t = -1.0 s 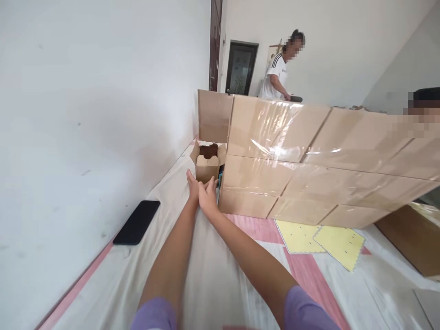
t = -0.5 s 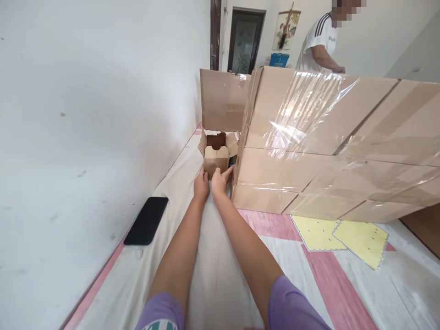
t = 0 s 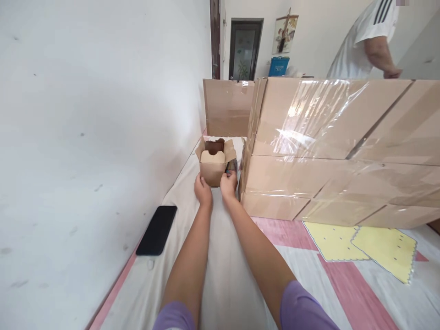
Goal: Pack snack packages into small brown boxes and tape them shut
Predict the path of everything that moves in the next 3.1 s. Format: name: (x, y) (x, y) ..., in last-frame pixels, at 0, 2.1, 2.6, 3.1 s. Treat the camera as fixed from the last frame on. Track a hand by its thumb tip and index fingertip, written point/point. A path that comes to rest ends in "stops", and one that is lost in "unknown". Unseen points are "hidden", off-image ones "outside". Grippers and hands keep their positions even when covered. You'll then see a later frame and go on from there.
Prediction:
small brown cardboard box: (214, 162) hidden hidden outside
colorful snack package: (231, 169) outside hidden outside

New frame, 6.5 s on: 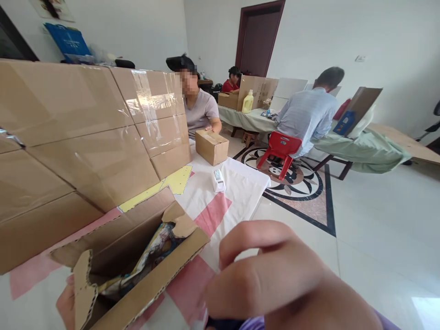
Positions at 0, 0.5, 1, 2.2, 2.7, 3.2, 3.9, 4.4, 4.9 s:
small brown cardboard box: hidden (137, 264) hidden (150, 254) (133, 246) (152, 218) stops

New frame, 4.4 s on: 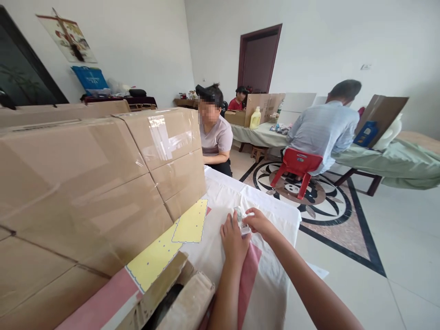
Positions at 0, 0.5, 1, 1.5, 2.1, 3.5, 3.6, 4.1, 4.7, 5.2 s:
right hand: (241, 221)/(245, 214) (242, 220)/(245, 213) (242, 223)/(245, 216) (244, 223)/(246, 217) (245, 225)/(245, 219) (246, 222)/(248, 220) (246, 222)/(248, 220) (247, 227)/(250, 224) (245, 227)/(252, 231) (250, 226)/(251, 240)

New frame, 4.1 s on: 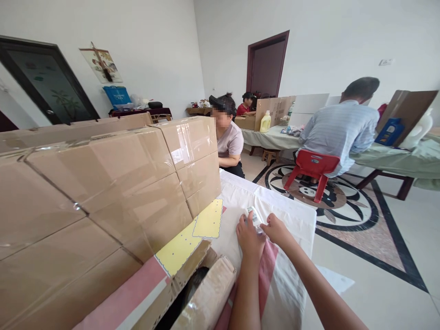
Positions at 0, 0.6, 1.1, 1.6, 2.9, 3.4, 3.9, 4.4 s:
left hand: (260, 231)/(251, 213) (261, 229)/(251, 213) (263, 230)/(251, 212) (259, 231)/(251, 212) (259, 233)/(262, 220) (259, 232)/(263, 229) (257, 234)/(264, 230) (253, 231)/(263, 225)
right hand: (263, 225)/(266, 222) (261, 226)/(268, 230) (266, 224)/(268, 237) stops

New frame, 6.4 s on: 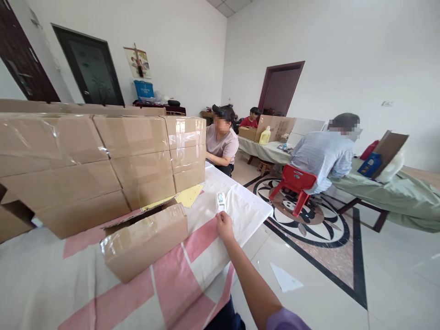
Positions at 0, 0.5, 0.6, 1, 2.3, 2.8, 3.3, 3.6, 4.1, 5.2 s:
small brown cardboard box: (146, 240) (146, 240) (146, 240) (155, 230) (164, 228) (163, 228) (166, 227) (166, 231) (155, 252) (228, 170)
right hand: (218, 213)/(218, 220) (217, 213)/(218, 220) (215, 214)/(215, 220) (205, 214)/(205, 222) unknown

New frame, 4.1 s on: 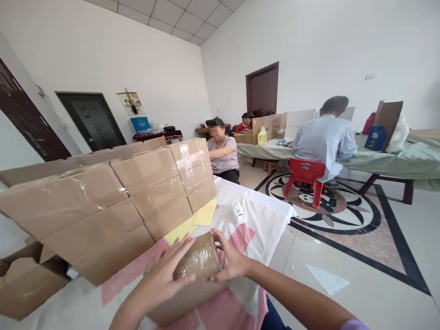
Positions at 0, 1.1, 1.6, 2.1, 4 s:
small brown cardboard box: (189, 278) (236, 178) stops
small brown cardboard box: (29, 282) (29, 282) (29, 282) (17, 265) (174, 266)
right hand: (213, 284)/(211, 227) (242, 185)/(249, 171) (159, 238)/(155, 243) (54, 279)/(64, 263) (211, 234)/(209, 224)

